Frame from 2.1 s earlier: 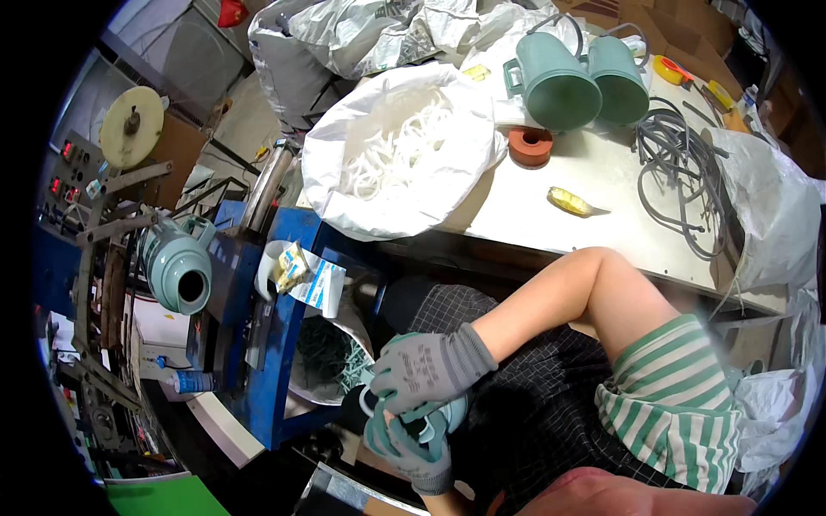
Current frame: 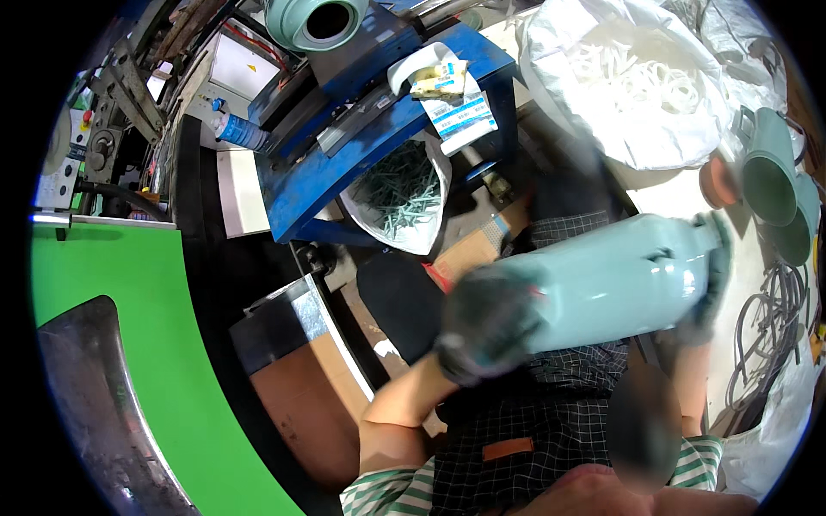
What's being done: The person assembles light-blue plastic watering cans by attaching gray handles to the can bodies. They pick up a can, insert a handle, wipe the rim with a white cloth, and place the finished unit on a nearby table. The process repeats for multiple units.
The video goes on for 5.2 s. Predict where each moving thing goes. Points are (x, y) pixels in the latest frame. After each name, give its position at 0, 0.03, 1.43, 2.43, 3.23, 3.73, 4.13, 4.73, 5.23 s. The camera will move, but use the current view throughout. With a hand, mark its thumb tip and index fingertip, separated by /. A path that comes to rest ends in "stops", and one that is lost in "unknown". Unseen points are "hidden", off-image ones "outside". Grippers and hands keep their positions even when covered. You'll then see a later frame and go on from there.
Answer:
light-blue plastic can body: (600, 284) (598, 283) (637, 293) (612, 285) (607, 104) (288, 36) outside (317, 35) (317, 35)
light-blue plastic can body: (316, 19) (316, 19) hidden hidden (319, 35) (444, 334) (461, 321) (502, 327) (513, 334)
small blue-and-white sticker: hidden hidden (529, 297) (533, 340) hidden hidden hidden hidden hidden
left hand: (537, 329)/(536, 285) (507, 278)/(501, 245) (515, 277)/(514, 264) (480, 307)/(499, 296) (392, 115)/(355, 94) (460, 358)/(423, 368) (475, 349)/(450, 357) (493, 368)/(476, 364) (473, 338)/(468, 305)
right hand: (720, 250)/(709, 216) (733, 251)/(722, 208) (736, 189)/(714, 170) (744, 197)/(720, 156) (733, 206)/(686, 184) (428, 32)/(378, 54) outside (732, 279)/(743, 284) (701, 259)/(715, 257)

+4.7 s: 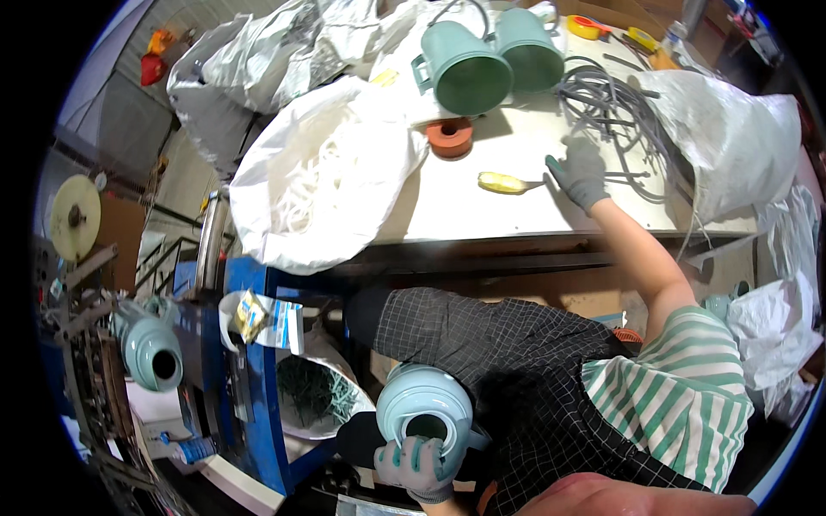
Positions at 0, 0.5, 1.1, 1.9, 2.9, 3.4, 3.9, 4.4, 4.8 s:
light-blue plastic can body: (425, 410) (426, 410) (421, 408) (444, 407) (436, 437) (431, 425) (427, 427) (403, 444) (408, 444)
gray curved handle: hidden (496, 190) (454, 250) (381, 352) (319, 398) (306, 380) (317, 369) (273, 383) (288, 418)
left hand: (451, 435)/(436, 445) (404, 439)/(379, 427) (331, 428)/(323, 419) (404, 408)/(395, 391) (443, 477)/(408, 461) (452, 457)/(418, 442) (462, 451)/(406, 446) (425, 458)/(350, 460) (420, 457)/(349, 467)
right hand: (544, 159)/(556, 146) (473, 215)/(474, 202) (453, 460)/(395, 446) (454, 404)/(426, 396) (375, 385)/(342, 373) (368, 380)/(342, 354) (352, 352)/(346, 342) (317, 377)/(300, 354) (349, 427)/(297, 375)

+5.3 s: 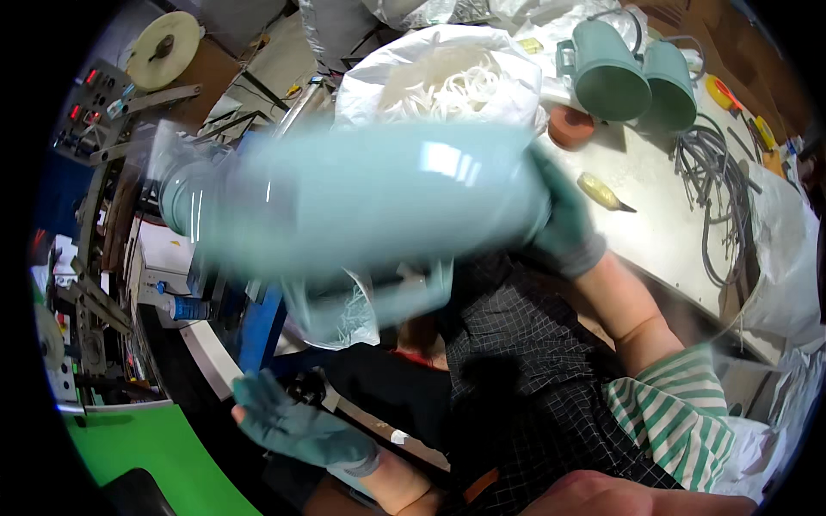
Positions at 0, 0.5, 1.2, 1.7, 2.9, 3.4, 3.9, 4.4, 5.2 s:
light-blue plastic can body: (368, 200) (443, 142) (538, 82) stops
light-blue plastic can body: (368, 479) (368, 479) (376, 474) (308, 444) (389, 364) (396, 370) (403, 378) (311, 360) (404, 357)
light-blue plastic sprue: hidden outside hidden hidden hidden (390, 408) (409, 405) hidden hidden
left hand: (304, 434)/(237, 399) (357, 392)/(328, 395) (386, 496)/(399, 499) (359, 475)/(354, 486) (430, 390)/(410, 374) (437, 401)/(417, 397) (455, 406)/(432, 395) (371, 371)/(298, 388) (433, 364)/(389, 350)
right hand: (538, 156)/(502, 144) (521, 82)/(517, 71) (441, 308)/(430, 302) (407, 366)/(390, 351) (406, 381)/(378, 360) (427, 403)/(388, 386) (428, 397)/(397, 379) (347, 374)/(308, 347) (430, 118)/(449, 107)

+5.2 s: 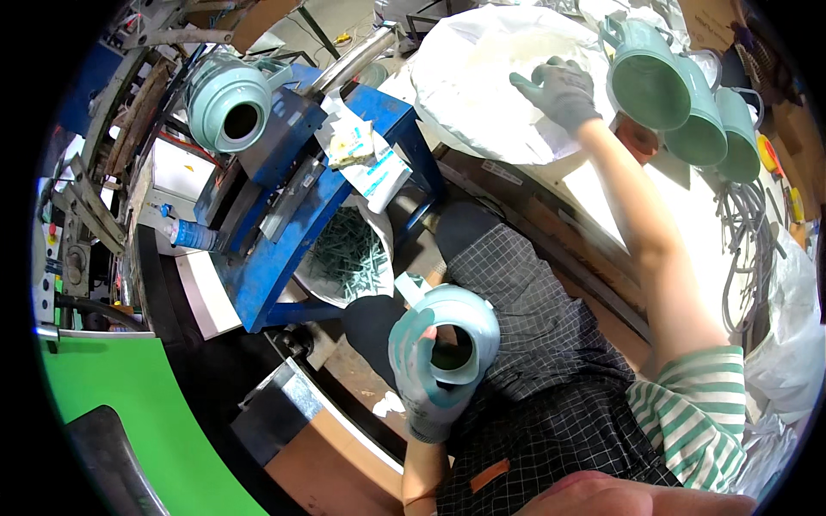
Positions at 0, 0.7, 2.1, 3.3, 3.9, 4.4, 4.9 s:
light-blue plastic can body: (445, 335) (447, 330) (438, 325) (479, 325) (474, 327) (474, 330) (440, 309)
small blue-and-white sticker: hidden hidden hidden hidden hidden (363, 198) (359, 322)
left hand: (470, 348)/(433, 324) (467, 350)/(446, 329) (422, 347)/(415, 333) (375, 192)/(356, 193) (368, 189)/(349, 180) (366, 199)/(357, 194) (347, 322)/(347, 324)
right hand: (516, 85)/(535, 81) (438, 312)/(420, 294) (471, 358)/(456, 350) (581, 358)/(554, 284) (580, 357)/(554, 285) (584, 360)/(554, 282) (546, 366)/(541, 282)

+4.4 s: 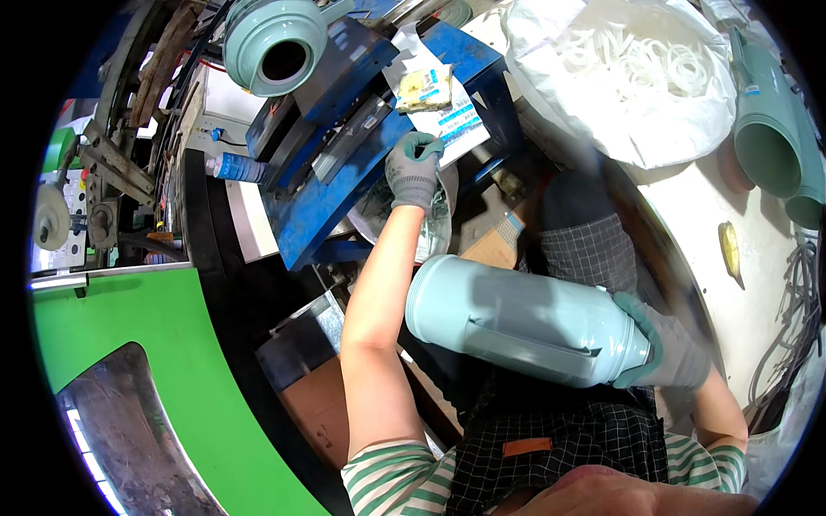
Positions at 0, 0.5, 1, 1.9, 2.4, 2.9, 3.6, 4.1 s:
light-blue plastic can body: (275, 43) (275, 43) (275, 43) (275, 43) (304, 84) (489, 374) (511, 352) (526, 343)
light-blue plastic can body: (524, 320) (510, 271) (515, 270) (535, 226) (599, 36) (337, 15) (247, 94) (247, 94)
small blue-and-white sticker: (436, 144) (406, 292) (426, 317) (472, 208) hidden hidden hidden hidden
left hand: (439, 146)/(430, 140) (393, 291)/(393, 291) (416, 317)/(412, 313) (400, 231)/(374, 210) (428, 188)/(385, 166) (515, 387)/(495, 388) (501, 382)/(476, 390) (516, 376)/(497, 372)
right hand: (618, 391)/(620, 299) (581, 381)/(607, 293) (571, 369)/(584, 318) (599, 374)/(632, 267) (759, 181)/(735, 112) (294, 33)/(312, 22) (671, 242)/(679, 217) (794, 251)/(810, 262)

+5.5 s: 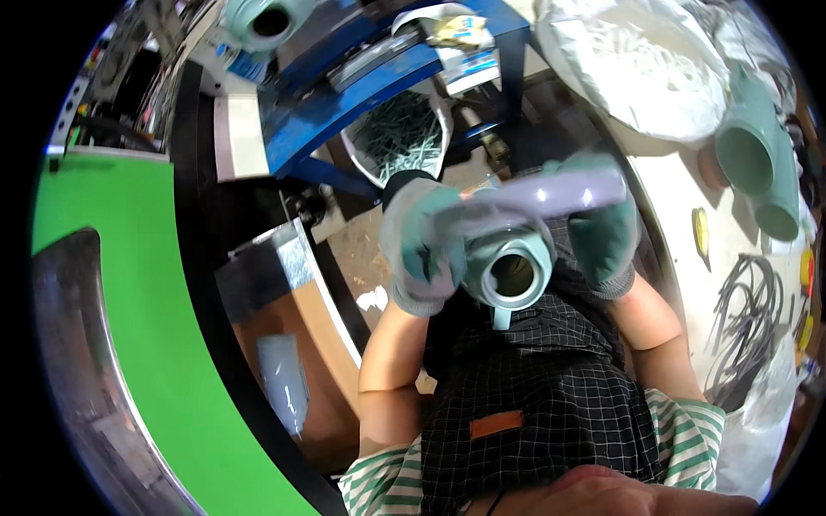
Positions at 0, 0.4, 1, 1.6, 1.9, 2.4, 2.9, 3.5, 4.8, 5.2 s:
light-blue plastic can body: (508, 258) (504, 266) (510, 300) (502, 305) (508, 310) (456, 278) hidden hidden (791, 174) (791, 174)
light-blue plastic can body: (283, 382) (283, 382) (283, 382) (283, 382) (283, 382) (283, 382) (283, 382) (283, 382) (450, 242) (492, 207)
gray curved handle: (536, 193) (364, 111) (537, 160) (455, 138) (473, 154) (244, 193) hidden hidden hidden hidden
light-blue plastic sprue: hidden hidden hidden hidden hidden hidden hidden hidden (481, 267) (522, 256)
left hand: (468, 222)/(443, 176) (349, 186)/(378, 194) (498, 268)/(499, 232) (368, 259)/(369, 228) (522, 389)/(497, 319) (430, 306)/(398, 234) (375, 246)/(354, 180) (391, 217)/(364, 205) (424, 228)/(441, 190) (514, 251)/(504, 224)
right hand: (618, 195)/(565, 157) (547, 308)/(550, 242) (555, 328)/(550, 278) (540, 197)/(509, 143) (529, 199)/(504, 162) (571, 183)/(592, 134) (790, 183)/(794, 178) (668, 198)/(695, 187) (544, 218)/(469, 267) (504, 276)/(525, 182)

